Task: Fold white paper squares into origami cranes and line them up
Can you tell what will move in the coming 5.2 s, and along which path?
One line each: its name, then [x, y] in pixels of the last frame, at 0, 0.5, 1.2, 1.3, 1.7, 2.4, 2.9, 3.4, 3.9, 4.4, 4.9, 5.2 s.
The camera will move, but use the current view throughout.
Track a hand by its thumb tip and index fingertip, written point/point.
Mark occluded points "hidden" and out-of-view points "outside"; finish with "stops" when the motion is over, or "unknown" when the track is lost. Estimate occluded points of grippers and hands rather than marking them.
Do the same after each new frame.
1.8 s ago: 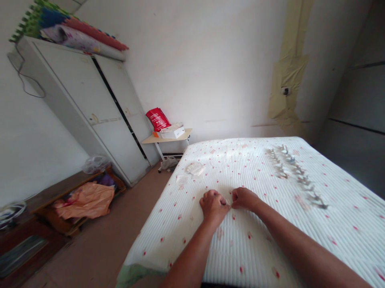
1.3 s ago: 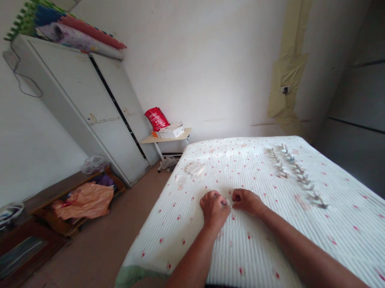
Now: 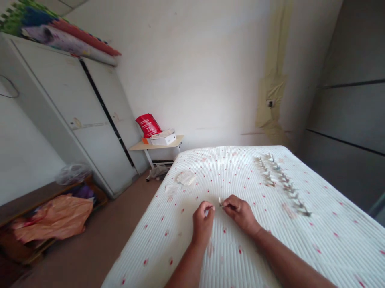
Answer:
small folded white origami paper: [220, 202] [218, 207] [218, 211] [219, 212] [220, 212] [220, 209] [218, 210] [218, 211] [218, 208] [214, 207] stops
left hand: [213, 208]/[214, 208] [217, 206]/[215, 206] [218, 211]/[217, 211] [218, 213]/[218, 212] [218, 214]/[218, 211] [217, 214]/[217, 211] [217, 215]/[217, 212] [217, 214]/[217, 212] [216, 213]/[216, 210] [214, 208]/[213, 206] stops
right hand: [226, 207]/[224, 209] [222, 209]/[220, 214] [225, 203]/[224, 201] [224, 204]/[223, 202] [224, 206]/[225, 207] [226, 208]/[221, 208] [223, 207]/[220, 210] [222, 209]/[221, 213] [225, 205]/[222, 204] [224, 209]/[224, 213] [221, 214]/[220, 219] [221, 211]/[220, 217]

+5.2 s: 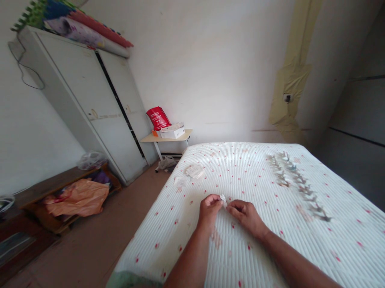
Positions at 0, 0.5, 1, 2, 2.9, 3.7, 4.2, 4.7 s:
small folded white origami paper: [224, 202] [224, 202] [223, 202] [225, 206] [229, 210] stops
left hand: [224, 202]/[222, 201] [224, 202]/[222, 202] [223, 202]/[222, 202] [225, 205]/[223, 203] [227, 210]/[228, 210] [225, 206]/[225, 208] stops
right hand: [229, 207]/[228, 213] [227, 209]/[228, 213] [228, 209]/[229, 213] [229, 210]/[227, 214] [233, 205]/[232, 205] [231, 206]/[233, 210] stops

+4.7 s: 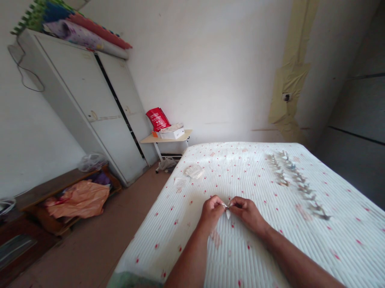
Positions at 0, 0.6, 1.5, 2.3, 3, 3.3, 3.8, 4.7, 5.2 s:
right hand: [231, 208]/[231, 211] [230, 207]/[230, 211] [230, 207]/[229, 210] [229, 207]/[231, 213] [230, 207]/[229, 209] [235, 204]/[226, 202] [234, 203]/[228, 203] [230, 205]/[228, 205] [230, 203]/[230, 208]

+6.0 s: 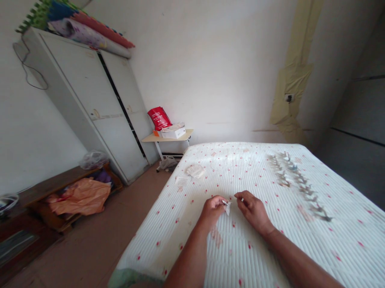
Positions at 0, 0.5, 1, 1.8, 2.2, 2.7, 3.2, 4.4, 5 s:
left hand: [227, 207]/[228, 204] [225, 208]/[226, 196] [224, 209]/[226, 195] [224, 208]/[227, 198] [220, 209]/[224, 207] [221, 212]/[227, 210] [223, 213]/[230, 213] [221, 212]/[226, 214] [220, 213]/[227, 214]
right hand: [240, 200]/[236, 200] [236, 207]/[230, 203] [235, 206]/[230, 205] [236, 207]/[235, 212] [241, 210]/[235, 213] [241, 211]/[233, 214] [239, 212]/[231, 215] [231, 217]/[231, 218] [234, 216]/[228, 214]

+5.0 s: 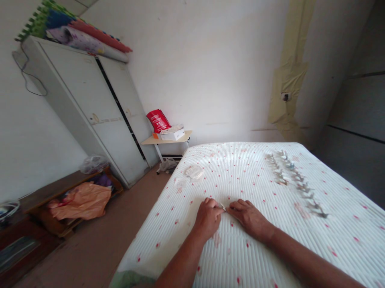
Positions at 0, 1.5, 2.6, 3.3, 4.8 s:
right hand: [232, 215]/[227, 214] [233, 216]/[225, 213] [235, 217]/[229, 214] [236, 220]/[232, 218] [239, 220]/[231, 216]

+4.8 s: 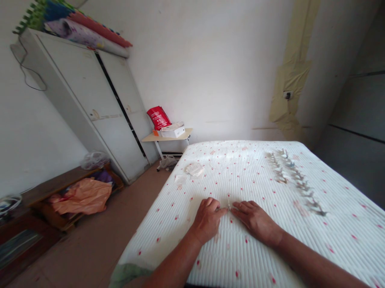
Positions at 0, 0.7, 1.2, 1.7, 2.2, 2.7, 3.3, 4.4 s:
right hand: [238, 217]/[231, 212] [243, 211]/[235, 210] [236, 205]/[227, 202] [233, 207]/[231, 209] [231, 207]/[229, 211] [231, 206]/[231, 211] [231, 208]/[230, 215] [229, 208]/[229, 214]

